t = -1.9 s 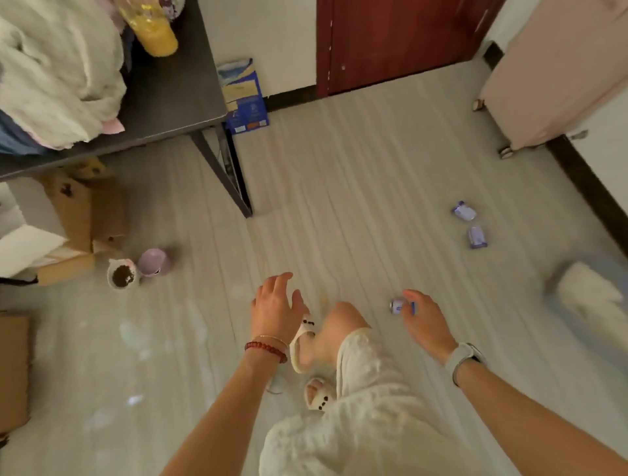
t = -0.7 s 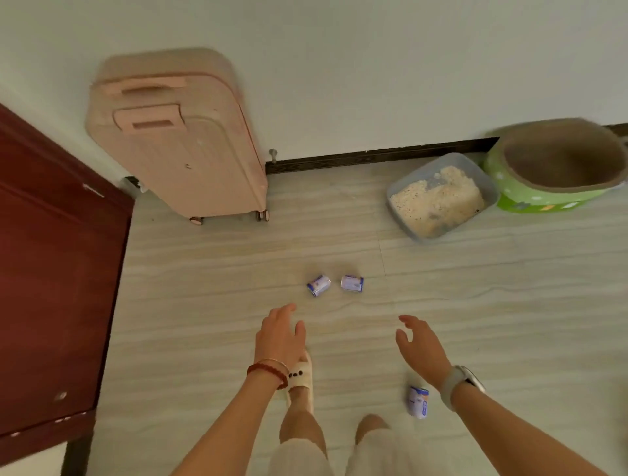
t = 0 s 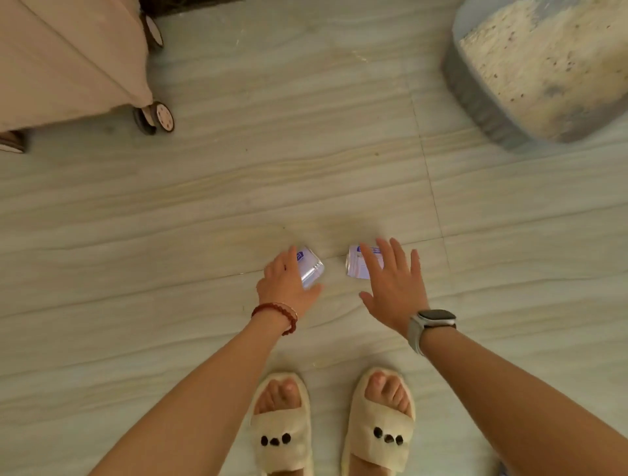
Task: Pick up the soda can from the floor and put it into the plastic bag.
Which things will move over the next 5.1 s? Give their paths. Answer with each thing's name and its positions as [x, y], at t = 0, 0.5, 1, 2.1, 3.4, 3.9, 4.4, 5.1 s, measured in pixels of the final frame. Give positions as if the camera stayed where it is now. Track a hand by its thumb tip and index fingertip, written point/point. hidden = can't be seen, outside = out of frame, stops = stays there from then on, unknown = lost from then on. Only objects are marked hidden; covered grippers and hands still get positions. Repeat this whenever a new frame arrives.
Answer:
lavender soda can: [306, 267] [292, 307] hidden hidden outside outside outside outside
lavender soda can: [365, 262] [389, 337] hidden hidden outside outside outside outside
left hand: [317, 282]/[294, 248] [317, 311]/[293, 276] unknown
right hand: [363, 289]/[364, 241] [369, 340]/[398, 301] unknown

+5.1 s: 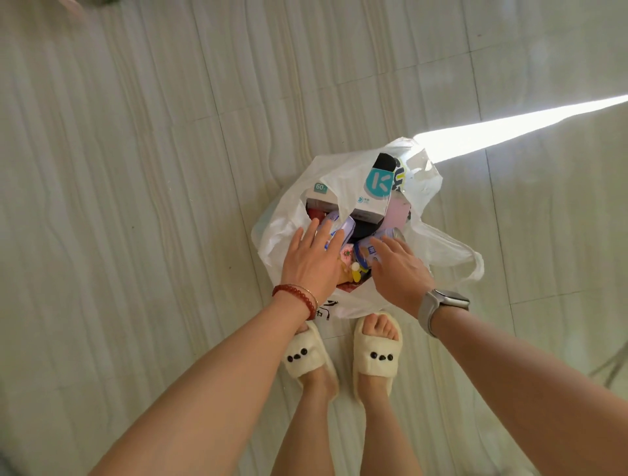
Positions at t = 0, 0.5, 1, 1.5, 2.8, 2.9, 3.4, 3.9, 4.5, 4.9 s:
lavender soda can: hidden hidden outside outside outside outside hidden [475, 327] [349, 277] [347, 273]
left hand: [336, 250]/[339, 221] [138, 429]/[136, 368] outside outside outside outside unknown
right hand: [375, 257]/[369, 242] [248, 415]/[241, 345] outside outside outside outside unknown

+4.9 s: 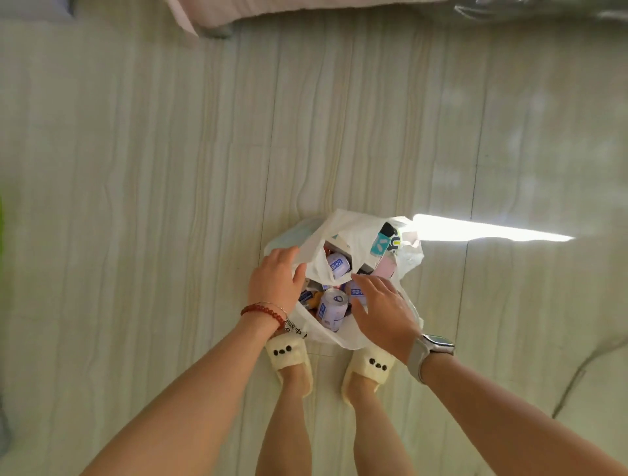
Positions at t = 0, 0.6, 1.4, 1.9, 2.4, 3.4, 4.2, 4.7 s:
lavender soda can: outside outside outside outside outside outside outside [365, 339]
left hand: [302, 259]/[296, 243] outside outside outside outside unknown
right hand: [353, 291]/[352, 267] outside outside outside outside unknown

